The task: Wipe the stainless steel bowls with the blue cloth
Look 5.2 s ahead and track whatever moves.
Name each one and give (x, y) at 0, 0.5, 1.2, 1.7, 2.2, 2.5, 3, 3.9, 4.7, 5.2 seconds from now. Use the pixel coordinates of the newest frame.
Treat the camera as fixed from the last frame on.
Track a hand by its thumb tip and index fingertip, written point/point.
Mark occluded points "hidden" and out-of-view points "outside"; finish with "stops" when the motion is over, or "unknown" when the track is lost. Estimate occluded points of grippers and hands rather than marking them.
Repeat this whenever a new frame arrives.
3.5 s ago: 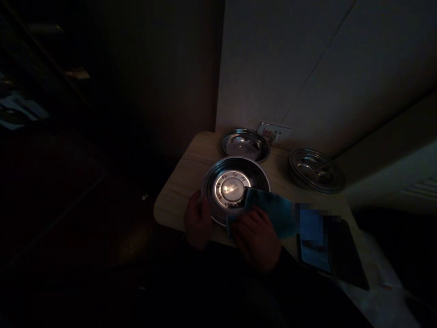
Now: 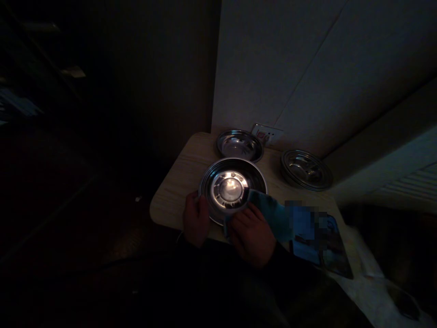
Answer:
blue cloth: (268, 213) (267, 216) (278, 219) (273, 218) (261, 220) (279, 222) (272, 224) (275, 223) (276, 224) (273, 228)
right hand: (230, 228)/(228, 229) (224, 226)/(224, 227) (241, 236)/(234, 232) (237, 229)/(230, 224) (215, 221)/(212, 219) (231, 227)/(228, 226) (224, 223)/(223, 223) (229, 224)/(228, 223) (233, 227)/(230, 225) (229, 227)/(226, 225)

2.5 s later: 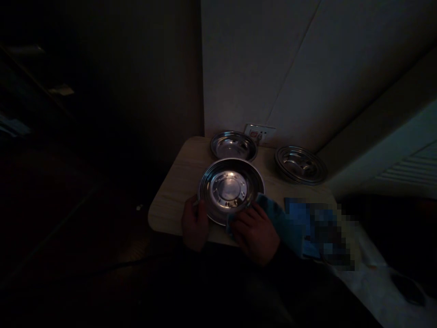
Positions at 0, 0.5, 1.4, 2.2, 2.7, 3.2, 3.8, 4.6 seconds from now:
blue cloth: (276, 220) (269, 222) (273, 221) (274, 222) (271, 226) (261, 229) (275, 226) (277, 210)
right hand: (230, 229)/(226, 228) (222, 226)/(221, 225) (227, 226)/(226, 225) (231, 228)/(228, 226) (227, 229)/(224, 227) (217, 227)/(216, 226) (240, 227)/(232, 223) (249, 226)/(241, 218)

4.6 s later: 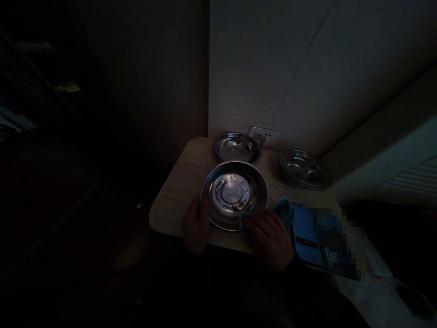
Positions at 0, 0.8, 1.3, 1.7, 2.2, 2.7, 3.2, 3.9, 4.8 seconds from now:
blue cloth: (281, 215) (260, 214) (259, 214) (270, 210) (272, 210) (269, 215) (274, 209) stops
right hand: (252, 230)/(244, 222) (226, 230)/(221, 226) (224, 230)/(220, 227) (237, 233)/(230, 228) (245, 235)/(236, 231) (239, 235)/(231, 230) (245, 230)/(238, 224) (231, 225)/(228, 222) (236, 226)/(233, 224)

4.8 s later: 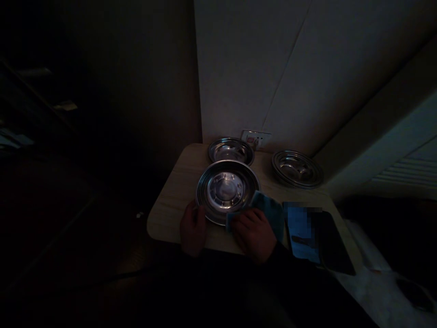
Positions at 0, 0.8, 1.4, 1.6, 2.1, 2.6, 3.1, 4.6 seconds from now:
right hand: (233, 229)/(229, 227) (230, 227)/(225, 223) (230, 227)/(226, 223) (230, 227)/(226, 222) (230, 227)/(225, 223) (233, 229)/(228, 218) (239, 234)/(231, 222) (221, 226)/(216, 219)

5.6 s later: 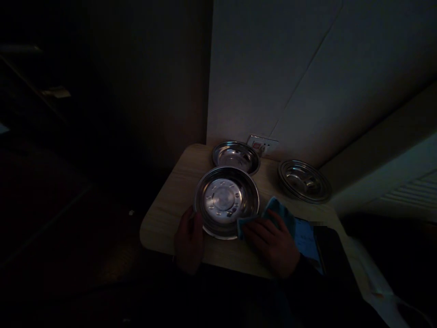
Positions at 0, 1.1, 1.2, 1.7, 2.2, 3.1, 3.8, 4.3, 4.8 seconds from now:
blue cloth: (277, 216) (270, 222) (270, 222) (271, 224) (271, 224) (262, 215) (264, 213) stops
left hand: (197, 214)/(196, 205) (204, 219)/(200, 206) stops
right hand: (251, 235)/(242, 229) (238, 241)/(228, 233) (238, 241)/(229, 234) (234, 243)/(227, 234) (235, 240)/(228, 234) (227, 226)/(223, 225) (227, 225)/(225, 227) (228, 226)/(226, 229) (228, 227)/(228, 231)

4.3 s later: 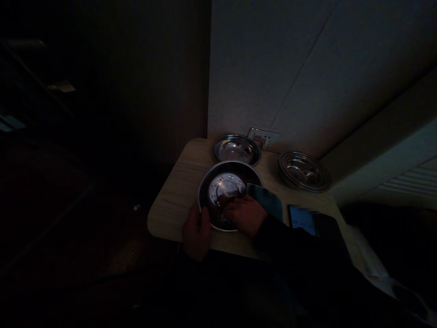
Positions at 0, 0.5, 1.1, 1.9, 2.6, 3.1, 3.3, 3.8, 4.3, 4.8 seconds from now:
blue cloth: (264, 200) (266, 200) (266, 201) (260, 204) (255, 206) (301, 214) (290, 222) (275, 225) stops
left hand: (205, 209)/(203, 196) (205, 209)/(203, 197) (205, 209)/(202, 197) (205, 209)/(204, 197) (202, 208)/(201, 197) (204, 208)/(201, 197) (204, 208)/(200, 199) (201, 208)/(198, 198) (199, 206)/(198, 196) (198, 204)/(199, 196)
right hand: (229, 215)/(227, 218) (230, 216)/(229, 220) (230, 219)/(229, 222) (226, 218)/(224, 219) (214, 211)/(213, 212) (265, 208)/(258, 201) (249, 221)/(243, 214) (227, 230)/(223, 228) stops

